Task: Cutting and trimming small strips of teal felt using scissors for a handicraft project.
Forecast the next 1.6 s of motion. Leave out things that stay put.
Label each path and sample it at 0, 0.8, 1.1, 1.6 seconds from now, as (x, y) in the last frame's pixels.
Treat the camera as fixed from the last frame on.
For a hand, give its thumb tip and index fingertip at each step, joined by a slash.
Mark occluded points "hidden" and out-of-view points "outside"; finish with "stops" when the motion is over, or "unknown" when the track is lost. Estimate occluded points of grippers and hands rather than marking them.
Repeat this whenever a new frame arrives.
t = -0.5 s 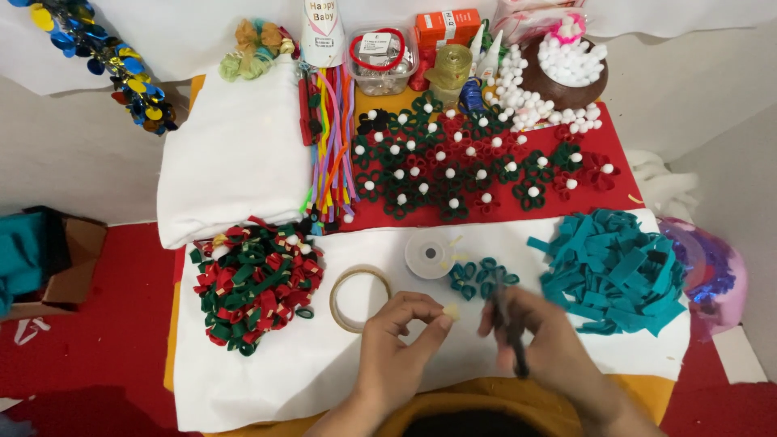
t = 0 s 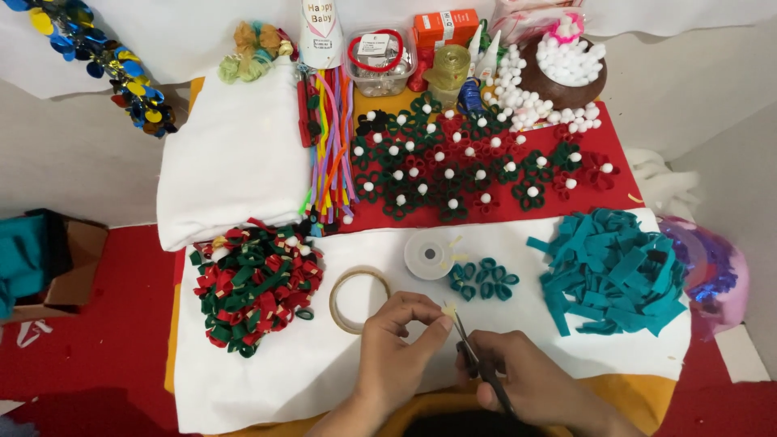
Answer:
black-handled scissors: (478, 362) (475, 358) (475, 357) (487, 348)
right hand: (476, 384)/(460, 375) (465, 379)/(466, 379) (458, 382)/(473, 377) (481, 372)/(470, 354)

